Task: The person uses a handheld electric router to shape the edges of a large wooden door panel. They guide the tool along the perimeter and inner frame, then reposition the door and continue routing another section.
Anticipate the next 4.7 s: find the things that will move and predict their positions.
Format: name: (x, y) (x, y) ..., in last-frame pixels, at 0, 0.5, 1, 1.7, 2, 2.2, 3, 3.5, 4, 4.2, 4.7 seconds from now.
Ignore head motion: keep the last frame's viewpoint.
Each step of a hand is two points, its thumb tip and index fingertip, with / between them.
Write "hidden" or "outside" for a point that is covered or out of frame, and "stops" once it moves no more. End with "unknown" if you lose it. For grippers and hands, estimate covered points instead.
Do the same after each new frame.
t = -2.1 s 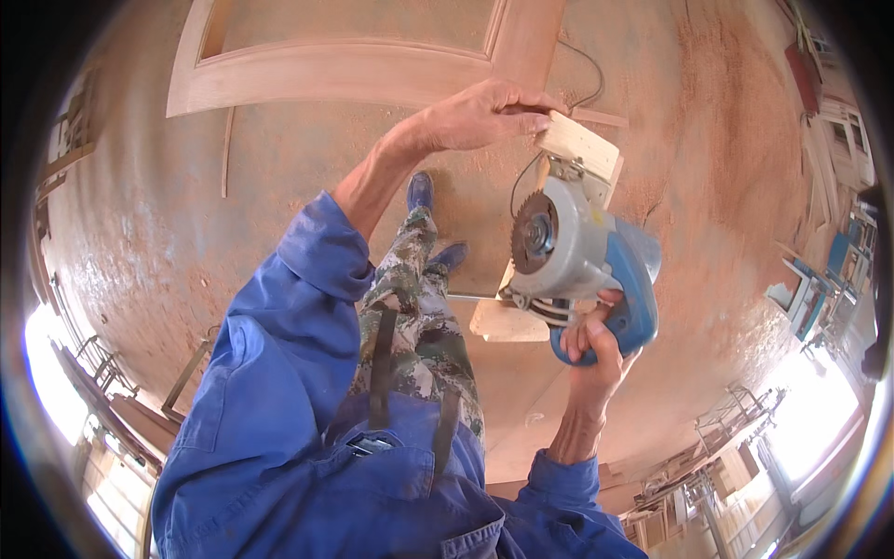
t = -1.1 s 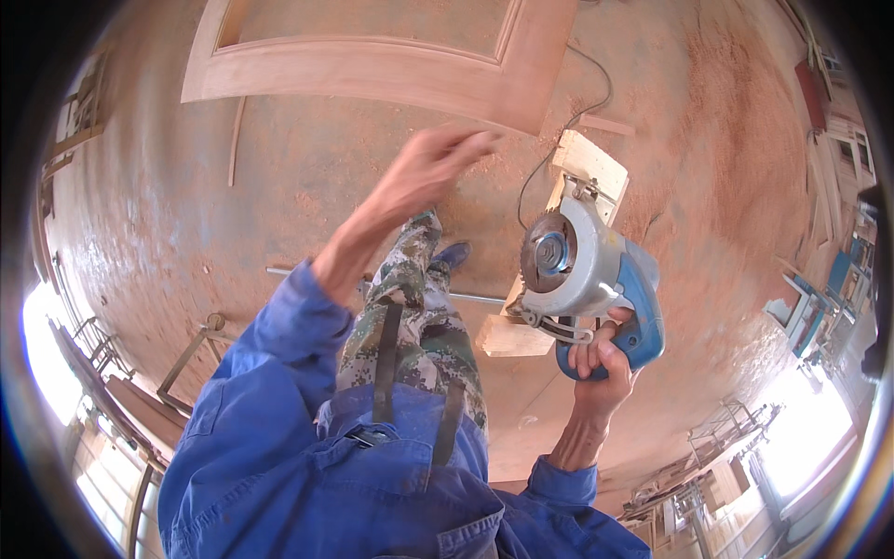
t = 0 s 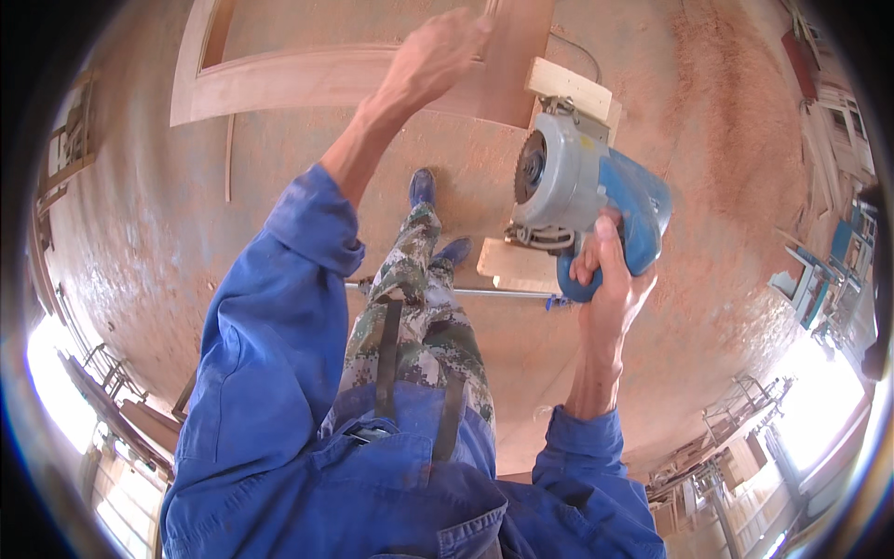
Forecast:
blue and grey electric router with wooden guide: (584, 193) (558, 198) (560, 195) (566, 192) (549, 193) (544, 192) (542, 185) (541, 185) (545, 181) stops
left hand: (495, 36)/(469, 18) (551, 68)/(497, 6) (543, 61)/(498, 4) (523, 48)/(487, 3) (533, 53)/(496, 7) (533, 49)/(500, 2) (541, 50)/(506, 4) (539, 48)/(500, 3) (546, 44)/(500, 0) (544, 42)/outside (534, 44)/(488, 3)
right hand: (601, 227)/(603, 219) (568, 236)/(575, 227) (562, 231)/(567, 224) (603, 236)/(554, 233) (606, 225)/(563, 233) (605, 222)/(563, 228) (627, 225)/(577, 236) (626, 225)/(579, 234) (632, 218)/(582, 230) (629, 217)/(582, 227) (618, 221)/(581, 225)

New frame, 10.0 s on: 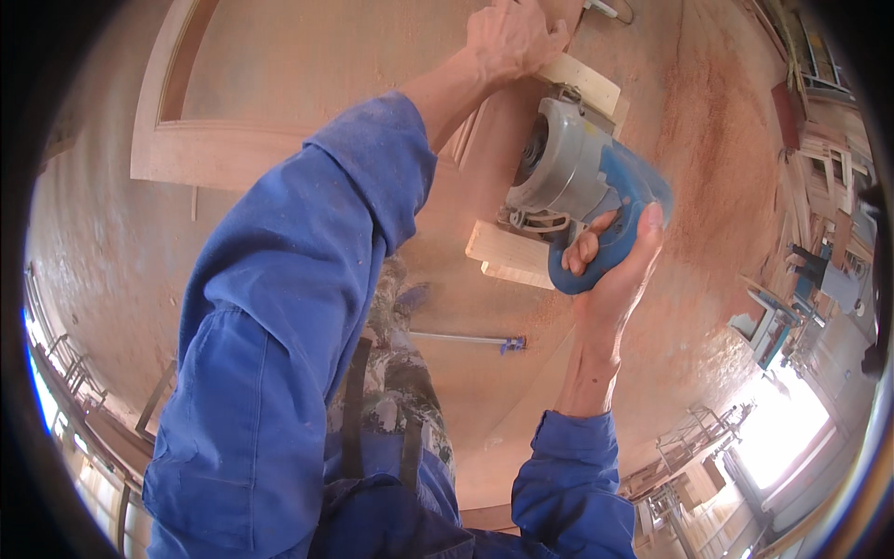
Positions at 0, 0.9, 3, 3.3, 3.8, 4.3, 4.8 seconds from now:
left hand: (560, 25)/outside (550, 61)/(494, 45) (543, 51)/(495, 52) (547, 49)/(493, 46) (549, 47)/(496, 44) (553, 49)/(503, 50) (552, 40)/(511, 46)
right hand: (660, 206)/(601, 223) (644, 202)/(597, 225) (628, 196)/(590, 224) (636, 196)/(597, 225) (641, 197)/(594, 222) stops

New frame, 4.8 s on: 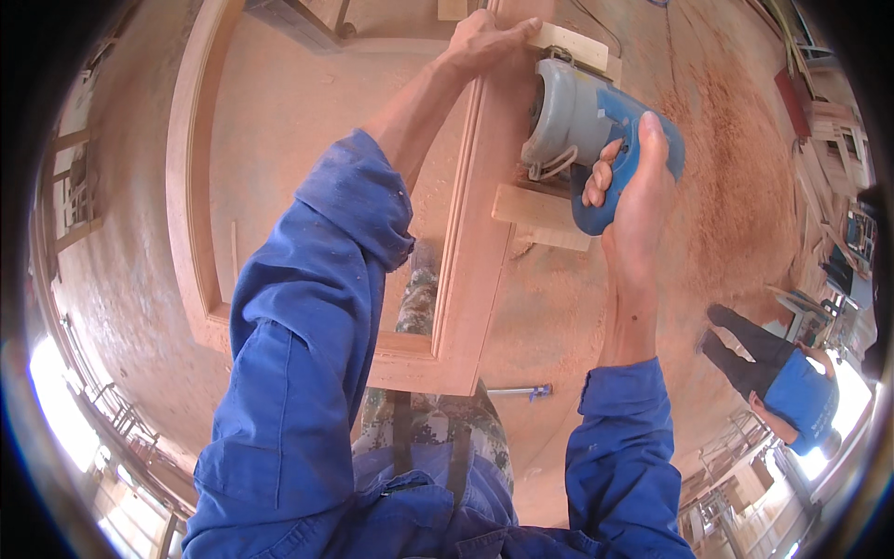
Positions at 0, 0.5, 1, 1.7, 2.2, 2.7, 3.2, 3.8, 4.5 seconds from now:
left hand: (539, 25)/(505, 42) (541, 20)/(526, 44) (504, 207)/(449, 172) (505, 202)/(463, 176) (512, 201)/(466, 175) (508, 196)/(469, 176) (510, 197)/(471, 181) (506, 194)/(475, 183) (512, 187)/(482, 182)
right hand: (648, 119)/(614, 155) (650, 117)/(617, 149) (643, 111)/(611, 140) (653, 111)/(617, 152) (658, 111)/(618, 152) (654, 108)/(617, 150) (654, 106)/(618, 148) (650, 104)/(617, 146) (641, 96)/(610, 138)

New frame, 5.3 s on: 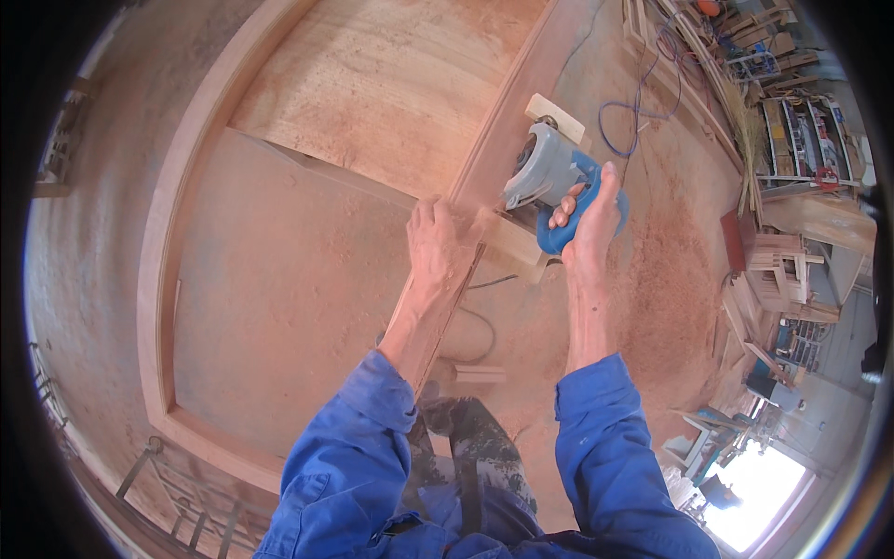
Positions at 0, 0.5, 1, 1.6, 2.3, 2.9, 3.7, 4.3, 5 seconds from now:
left hand: (477, 222)/(450, 204) (483, 223)/(450, 207) (480, 221)/(445, 207) (480, 220)/(446, 210) (481, 219)/(444, 209) (480, 219)/(443, 211) (484, 216)/(448, 213) (489, 207)/(455, 206) (487, 200)/(450, 200)
right hand: (612, 167)/(581, 194) (612, 165)/(582, 193) (607, 164)/(578, 191) (608, 165)/(577, 193) (608, 161)/(579, 190) (609, 159)/(578, 188) (610, 158)/(579, 185) (608, 154)/(579, 179) (607, 138)/(581, 161)

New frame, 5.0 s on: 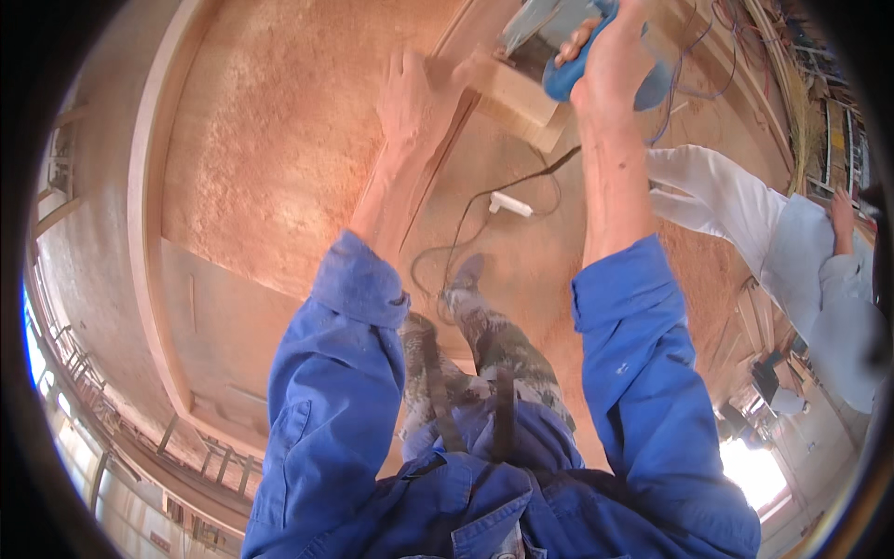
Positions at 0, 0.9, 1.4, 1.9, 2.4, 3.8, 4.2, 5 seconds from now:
left hand: (469, 74)/(426, 75) (463, 85)/(422, 76) (467, 80)/(428, 75) (467, 80)/(431, 81) (468, 79)/(428, 78) (470, 70)/(435, 32) (476, 69)/(439, 37) (471, 75)/(433, 39)
right hand: outside/(592, 23) (626, 13)/(583, 43) stops

